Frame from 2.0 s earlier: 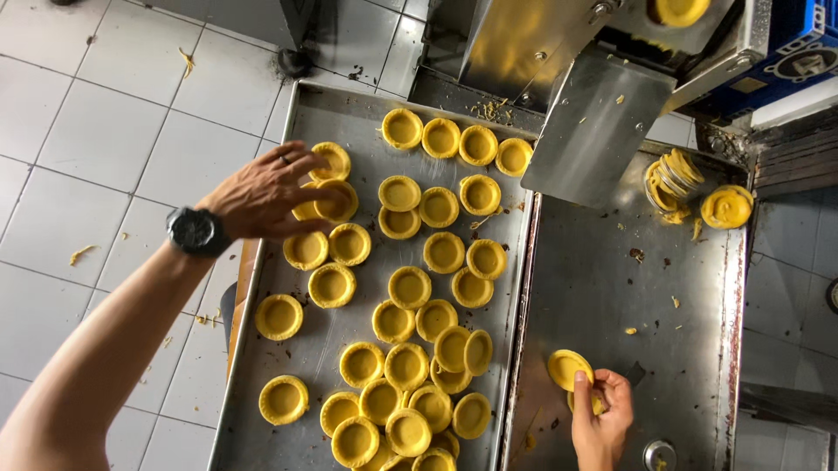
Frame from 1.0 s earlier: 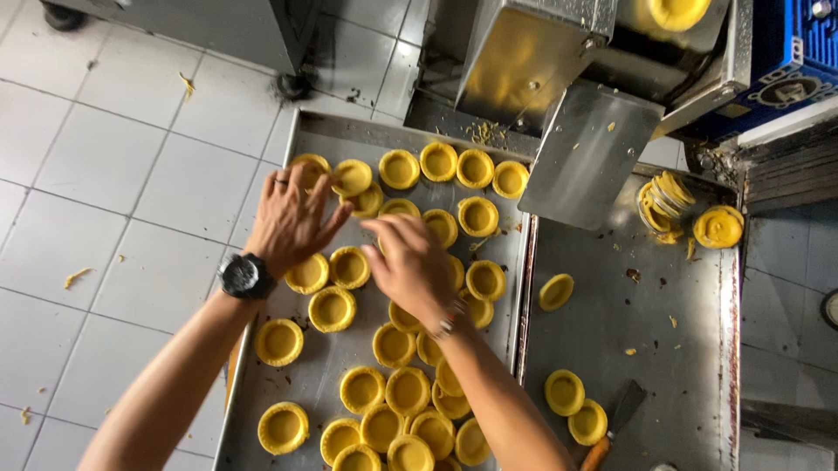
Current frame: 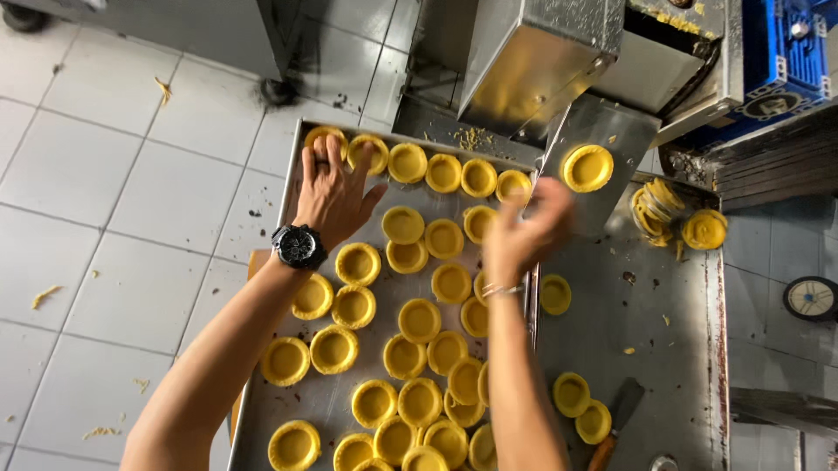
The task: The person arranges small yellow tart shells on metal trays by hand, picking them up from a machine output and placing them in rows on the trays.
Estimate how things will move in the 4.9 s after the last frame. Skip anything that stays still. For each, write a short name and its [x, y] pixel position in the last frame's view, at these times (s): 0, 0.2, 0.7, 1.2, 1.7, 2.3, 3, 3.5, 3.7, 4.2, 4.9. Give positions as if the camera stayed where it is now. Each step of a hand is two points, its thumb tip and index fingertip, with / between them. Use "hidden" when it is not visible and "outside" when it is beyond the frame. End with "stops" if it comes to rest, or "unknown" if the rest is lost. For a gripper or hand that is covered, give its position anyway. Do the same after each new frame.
yellow tart shell: [402, 225] [415, 219] [398, 214] [352, 207] [342, 204] [342, 204] [342, 204] [342, 204] [342, 204] [335, 230] [321, 186]
yellow tart shell: [406, 254] [406, 254] [416, 253] [368, 265] [364, 265] [358, 265] [358, 265] [358, 265] [358, 265] [357, 267] [360, 195]
yellow tart shell: [444, 238] [444, 238] [444, 238] [395, 238] [380, 224] [404, 200] [394, 214] [402, 200] stops
yellow tart shell: [588, 167] [598, 173] [507, 249] [476, 246] [476, 246] [465, 221] [436, 223] [443, 209] stops
yellow tart shell: [481, 224] [481, 224] [481, 224] [481, 224] [516, 223] [520, 223] [519, 227] [519, 219] stops
yellow tart shell: hidden hidden hidden [454, 240] [478, 214] stops
yellow tart shell: [554, 293] [554, 293] [554, 293] [554, 293] [554, 293] [554, 293] [554, 293] [554, 293] [554, 293] [553, 294] [506, 310]
left hand: [386, 190]/[369, 150] [433, 239]/[428, 212] [432, 271]/[426, 224] [390, 267]/[385, 244] [422, 271]/[412, 239] [459, 254]/[452, 230] [445, 269]/[437, 244] [455, 259]/[449, 229] [427, 260]/[423, 227] [357, 315]/[365, 287] [353, 267]/[350, 238]
right hand: [525, 192]/[538, 187] [594, 196]/[617, 195] [516, 252]/[529, 235] [460, 294]/[470, 282] [462, 249]/[489, 218] [473, 266]/[487, 230] [436, 205]/[454, 178] [467, 247]/[480, 221] [534, 288]/[528, 278] [563, 308]/[574, 305] [501, 340]/[501, 327]

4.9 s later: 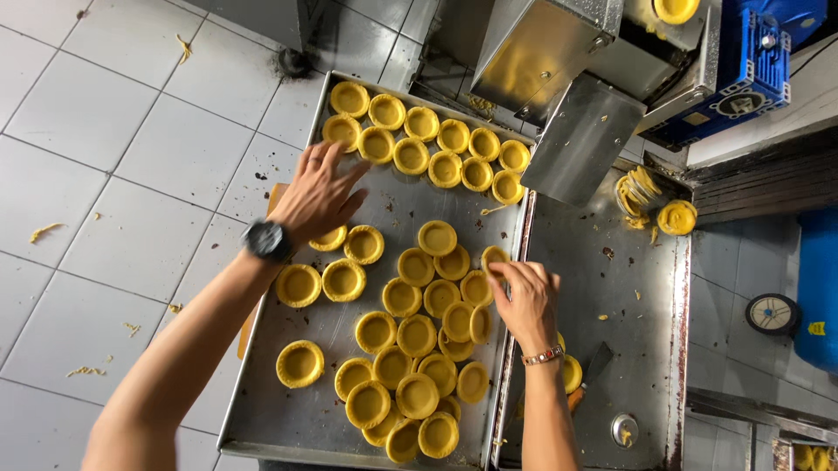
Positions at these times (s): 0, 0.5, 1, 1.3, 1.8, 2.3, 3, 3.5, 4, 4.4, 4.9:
yellow tart shell: [299, 285] [299, 285] [299, 285] [299, 285] [342, 230] [329, 183] [332, 169] stops
yellow tart shell: [343, 280] [343, 280] [346, 279] [348, 278] [351, 277] [369, 190] [369, 180] stops
yellow tart shell: [326, 235] [344, 217] [388, 203] [405, 188] stops
yellow tart shell: [364, 245] [371, 248] [425, 209] [440, 200] stops
yellow tart shell: [437, 238] [435, 236] [472, 206] stops
yellow tart shell: [496, 264] [467, 227] [506, 216] stops
yellow tart shell: hidden [569, 286] [569, 286] [569, 286] [568, 303] [498, 256] [504, 261] [511, 255] [511, 254] [509, 254] [504, 254]
yellow tart shell: hidden hidden hidden [457, 260] [457, 260] [457, 260] [482, 287] [476, 248] [472, 244] stops
yellow tart shell: hidden hidden hidden hidden [408, 295] [408, 295] [422, 236] [404, 258] [432, 237] [430, 240] [440, 240]
yellow tart shell: hidden hidden hidden hidden hidden hidden [408, 295] [361, 252] [386, 226] [392, 235] [404, 228]
left hand: [367, 202]/[366, 177] [368, 277]/[370, 256] [426, 252]/[426, 216] [444, 236]/[437, 205] [349, 294]/[340, 273] [373, 229]/[366, 192] [412, 266]/[427, 242] [403, 294]/[396, 260] [436, 269]/[431, 232] [438, 275]/[434, 236] [451, 277]/[449, 239]
right hand: [490, 286]/[491, 275] [443, 251]/[440, 232] [466, 241]/[482, 215] [544, 243]/[535, 232] [583, 309]/[598, 311] [474, 270]/[478, 254] [484, 303]/[483, 286] [464, 283]/[481, 249] [437, 279]/[461, 241] [449, 261]/[472, 237] [465, 274]/[476, 259]

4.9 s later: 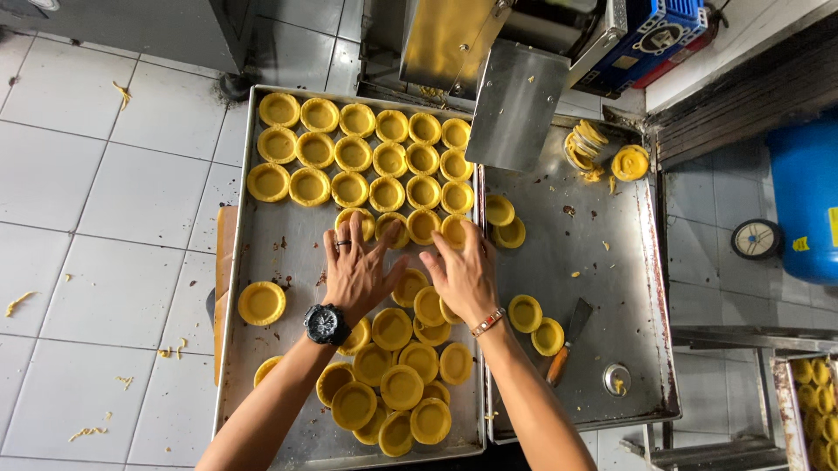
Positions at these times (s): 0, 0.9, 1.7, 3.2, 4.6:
yellow tart shell: [262, 302] [262, 302] [264, 223] stops
left hand: [408, 264]/[397, 227] [385, 337]/[376, 317] [323, 268]/[297, 230] [399, 305]/[386, 275] [387, 305]/[372, 264]
right hand: [421, 258]/[434, 242] [560, 272]/[566, 267] [443, 360]/[445, 333] [423, 302]/[435, 267] [527, 235]/[546, 221]

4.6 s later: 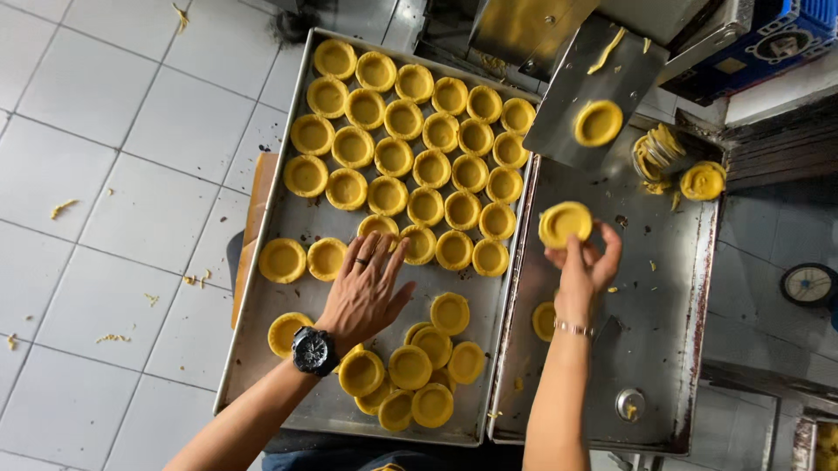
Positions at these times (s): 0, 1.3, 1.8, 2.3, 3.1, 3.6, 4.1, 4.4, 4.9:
yellow tart shell: hidden [306, 314] [323, 281] [367, 275] stops
yellow tart shell: hidden [370, 375] [376, 295] [409, 288] stops
yellow tart shell: hidden [455, 317] [447, 292] stops
yellow tart shell: hidden [484, 319] [486, 300] stops
yellow tart shell: hidden [270, 347] [269, 359] [269, 359] [283, 337] [280, 328] [283, 323] [283, 262] [285, 258]
yellow tart shell: hidden hidden hidden hidden [541, 258] [378, 361] [334, 330] [325, 272] [326, 268]
left hand: [416, 290]/[408, 245] [338, 394]/[342, 349] [378, 339]/[373, 303] [407, 344]/[406, 303] [311, 394]/[300, 348] [303, 389]/[293, 343] [324, 379]/[325, 350] [325, 314]/[320, 280] [406, 374]/[388, 363]
right hand: [575, 241]/[600, 229] [460, 352]/[460, 321] [432, 326]/[451, 288] [444, 322]/[461, 300] [545, 270]/[564, 269] [403, 337]/[409, 331] [561, 247]/[563, 228] [573, 297]/[581, 305] [591, 309]/[607, 304]

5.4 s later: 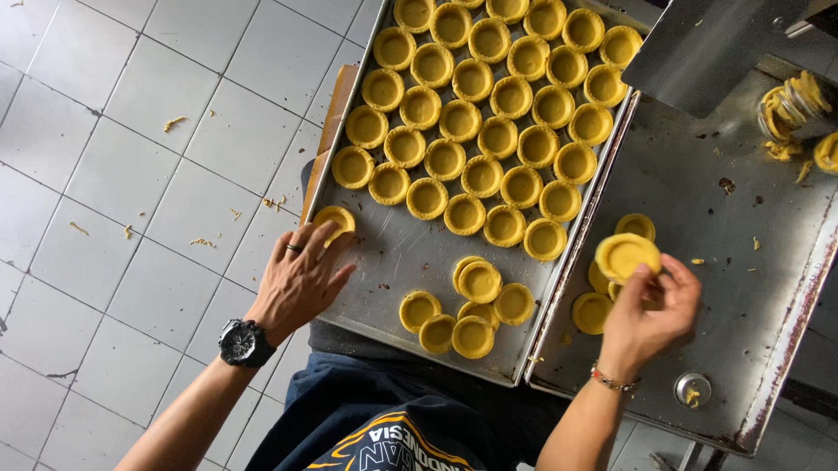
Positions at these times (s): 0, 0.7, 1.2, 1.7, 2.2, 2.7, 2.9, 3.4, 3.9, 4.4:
yellow tart shell: [333, 224] [337, 225] [338, 212] [340, 204] stops
yellow tart shell: [627, 258] [316, 267] [377, 234] [380, 222] [380, 222] [380, 222] [376, 222] [376, 219] [383, 219] [383, 219]
yellow tart shell: [479, 281] [459, 291] [414, 273] [476, 260] [476, 260] [476, 260] [467, 262] [448, 259] [454, 255] [454, 255]
yellow tart shell: hidden hidden [396, 274] [403, 267] [422, 243] [408, 251] [406, 245] [413, 238] [421, 236] [421, 236]
yellow tart shell: [513, 304] [513, 304] [513, 304] [521, 301] [527, 299] [512, 280] [505, 271] [487, 268] [493, 264] [493, 264]
yellow tart shell: hidden hidden hidden [631, 183] [631, 183] [631, 183] [631, 183] [631, 183] [638, 181] [526, 298]
yellow tart shell: hidden hidden hidden hidden hidden hidden hidden [411, 306] [415, 294] [407, 281]
left hand: [355, 274]/[349, 238] [314, 284]/[342, 266] [356, 269]/[374, 230] [385, 299]/[396, 271] [441, 308]/[463, 275] [417, 300]/[423, 266] [396, 288]/[397, 260] [401, 277]/[404, 247] [398, 329]/[405, 307] [421, 326]/[426, 311]
right hand: [646, 274]/[667, 267] [463, 296]/[478, 292] [423, 269]/[433, 273] [482, 265]/[503, 253] [536, 299]/[542, 296] [435, 295]/[444, 264] [436, 298]/[459, 263] [417, 294]/[442, 253] [632, 179]/[661, 168] [545, 291]/[548, 284]

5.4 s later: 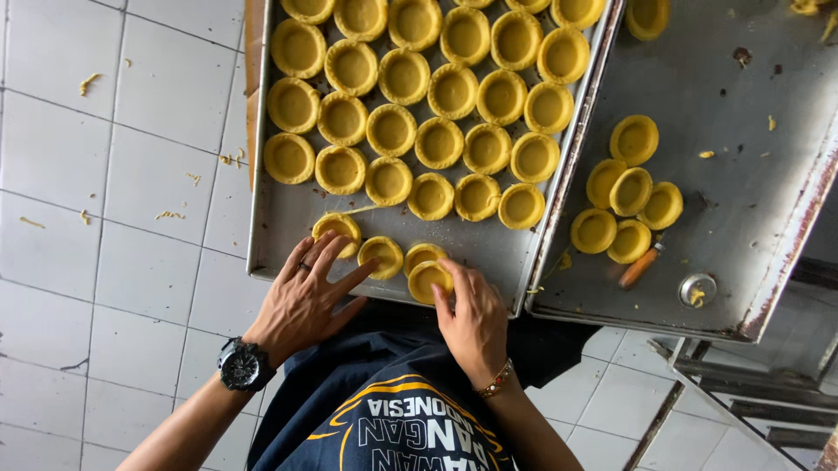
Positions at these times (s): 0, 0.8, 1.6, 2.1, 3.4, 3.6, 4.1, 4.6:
yellow tart shell: [337, 234] [284, 202] stops
yellow tart shell: [380, 258] [331, 213] stops
yellow tart shell: [424, 258] [424, 258] [382, 223] stops
yellow tart shell: [429, 281] [463, 252] [451, 252] [419, 240] stops
yellow tart shell: [634, 140] [634, 140] [644, 149] [451, 280] [461, 235] [466, 235] [458, 235] [458, 235]
yellow tart shell: hidden hidden hidden hidden [630, 191] [636, 227] [323, 286] [270, 255]
yellow tart shell: [646, 16] [646, 16] [646, 16] [646, 16] [646, 16] [646, 16] [655, 5] [402, 265]
left hand: [369, 303]/[374, 272] [385, 311]/[391, 279] [440, 294]/[450, 264] [418, 290]/[433, 262] [505, 300]/[528, 271] [524, 306]/[536, 256] [313, 294]/[312, 267] [292, 289]/[277, 257]
right hand: [432, 292]/[440, 264] [409, 292]/[427, 253] [647, 145]/[675, 146] [587, 156]/[590, 150] [637, 202]/[654, 201] [653, 241]/[671, 238] outside [407, 276]/[416, 256]

